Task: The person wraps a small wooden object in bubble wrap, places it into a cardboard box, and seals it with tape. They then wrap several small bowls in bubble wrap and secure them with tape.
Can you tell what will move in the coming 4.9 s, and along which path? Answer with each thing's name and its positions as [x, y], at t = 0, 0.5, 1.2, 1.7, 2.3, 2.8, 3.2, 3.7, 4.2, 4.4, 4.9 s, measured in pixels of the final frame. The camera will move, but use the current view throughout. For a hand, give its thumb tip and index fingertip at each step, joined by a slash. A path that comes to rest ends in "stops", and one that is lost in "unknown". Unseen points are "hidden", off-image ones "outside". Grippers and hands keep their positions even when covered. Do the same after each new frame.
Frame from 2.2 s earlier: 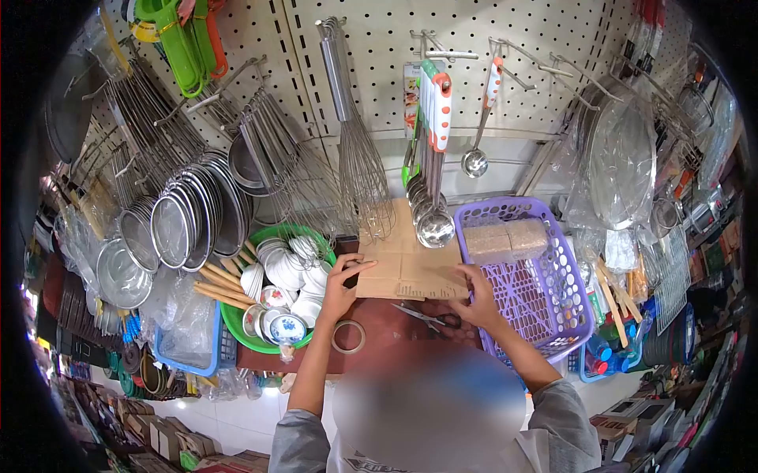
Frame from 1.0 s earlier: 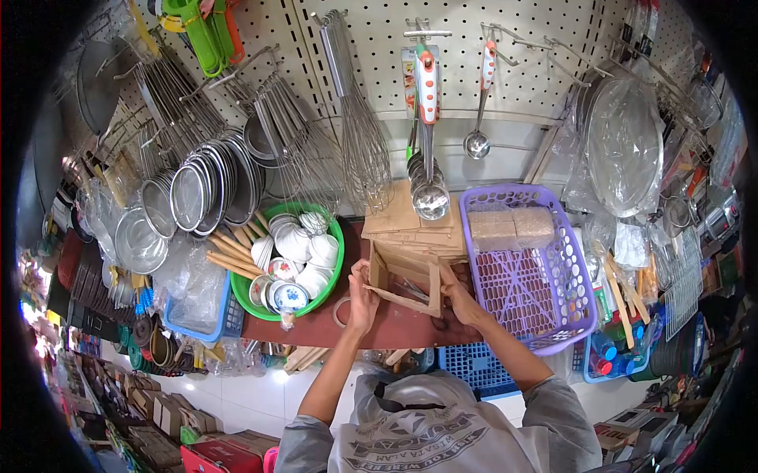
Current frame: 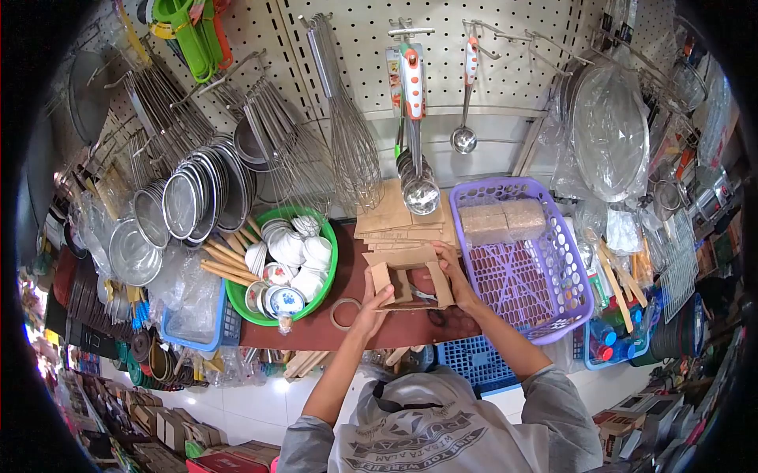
small brown cardboard box: [409, 279] [400, 300] [389, 314] [392, 303] stops
roll of clear tape: [346, 313] [346, 313] [346, 313] [346, 313] [346, 315] [346, 315] [342, 331] [336, 335] [333, 324] [332, 321] [329, 294]
left hand: [390, 286]/[377, 263] [385, 308]/[370, 275] [375, 327]/[364, 290] [378, 313]/[371, 280] [360, 325]/[351, 294] [331, 339]/[331, 324] [330, 348]/[329, 338] [318, 337]/[330, 330] [315, 327]/[320, 311] [303, 316]/[321, 304] [304, 287]/[322, 280]
right hand: [439, 260]/[429, 250] [418, 296]/[413, 261] [406, 327]/[395, 293] [410, 308]/[399, 280] [404, 310]/[387, 297] [345, 346]/[336, 329] [338, 349]/[339, 342] [332, 347]/[330, 351] [335, 344]/[332, 350] [332, 340]/[328, 347] [328, 314]/[327, 323]

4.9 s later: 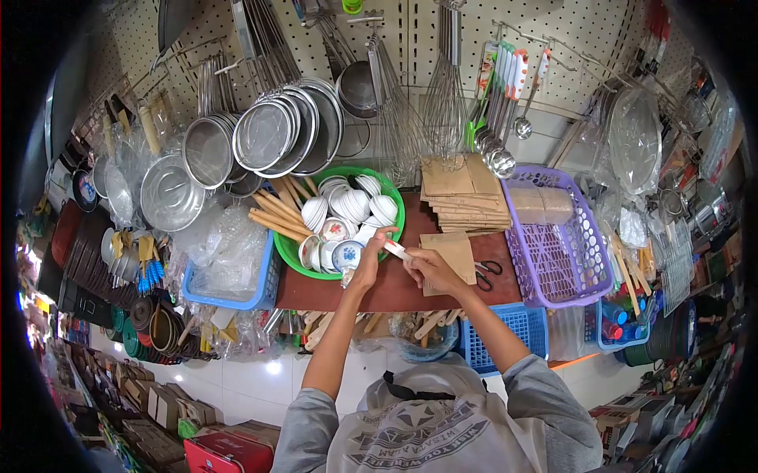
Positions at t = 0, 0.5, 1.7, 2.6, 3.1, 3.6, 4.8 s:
roll of clear tape: [397, 250] [391, 249] [388, 257] [385, 257] [385, 250] stops
left hand: [383, 236]/[394, 233] [384, 239]/[389, 228] [376, 241]/[395, 237] [368, 238]/[390, 236] [373, 240]/[387, 231] [365, 239]/[378, 227] [365, 234]/[378, 229]
right hand: [410, 262]/[408, 271] [407, 260]/[408, 270] [401, 269]/[402, 280] [393, 268]/[393, 278] [395, 259]/[396, 271] [389, 253]/[393, 263] [403, 254]/[397, 262]

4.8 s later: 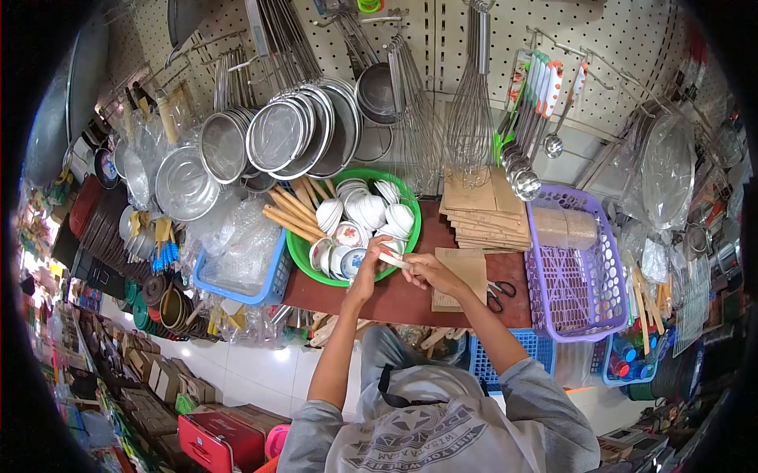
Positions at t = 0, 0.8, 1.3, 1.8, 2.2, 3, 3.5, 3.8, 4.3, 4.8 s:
left hand: [375, 246]/[390, 240] [386, 251]/[391, 241] [383, 249]/[391, 241] [380, 250]/[386, 234] [384, 252]/[388, 238] [378, 245]/[384, 230] stops

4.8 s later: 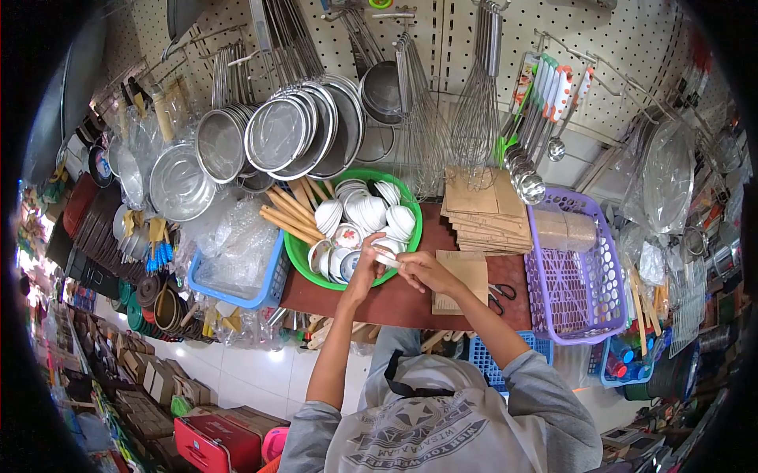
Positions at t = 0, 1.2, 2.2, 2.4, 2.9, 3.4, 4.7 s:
left hand: [373, 247]/[384, 235] [373, 248]/[383, 240] [373, 245]/[379, 247] [371, 245]/[379, 247] [370, 244]/[379, 247] [374, 244]/[381, 249] [375, 242]/[387, 261]

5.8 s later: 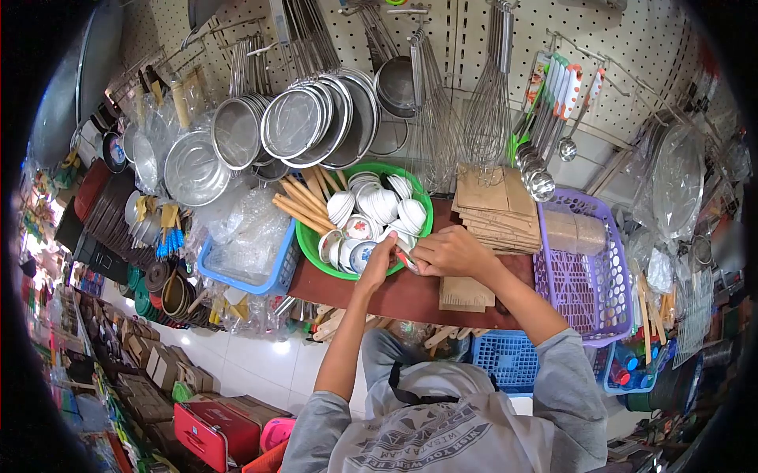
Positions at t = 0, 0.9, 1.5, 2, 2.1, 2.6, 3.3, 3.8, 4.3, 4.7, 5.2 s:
roll of clear tape: [405, 258] [406, 269] [403, 325] [428, 390] [434, 387] [461, 346] [469, 336] [469, 332] stops
left hand: [390, 231]/[397, 250] [387, 240]/[395, 263] [394, 288]/[397, 315] [410, 345]/[416, 339] [423, 357]/[430, 353] [466, 346]/[471, 349] [479, 319]/[476, 323] [478, 315]/[468, 307] [476, 314]/[469, 311] [474, 316]/[469, 311] [467, 311]/[468, 308]
right hand: [420, 259]/[426, 254] [429, 279]/[427, 271] [422, 342]/[423, 335] [438, 380]/[443, 374] [448, 377]/[453, 371] [473, 329]/[474, 324] [481, 304]/[481, 301] [481, 303]/[481, 301] stops

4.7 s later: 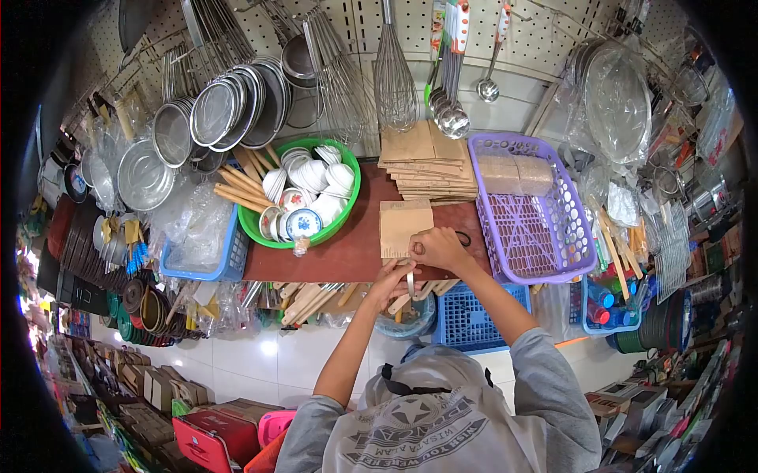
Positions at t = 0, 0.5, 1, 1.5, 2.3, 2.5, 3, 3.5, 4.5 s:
roll of clear tape: [410, 283] [410, 281] [409, 281] [403, 280] [399, 281] [401, 282] [401, 283] [399, 285] [396, 289]
black-handled scissors: [461, 239] [461, 239] [461, 239] [461, 239] [461, 239] [461, 239] [461, 239] [450, 242] [454, 256]
left hand: [414, 265]/[412, 262] [407, 262]/[410, 260] [409, 264]/[411, 262] [404, 264]/[405, 260] [401, 263]/[402, 257] [402, 264]/[403, 258] [402, 266]/[403, 258] [400, 269]/[402, 257] [396, 277]/[398, 264]
right hand: [414, 254]/[417, 250] [413, 252]/[416, 248] [416, 248]/[416, 243] [421, 258]/[405, 248] [416, 256]/[402, 249] [417, 256]/[403, 249] [418, 258]/[402, 250] [450, 256]/[450, 239] [448, 261]/[452, 272]

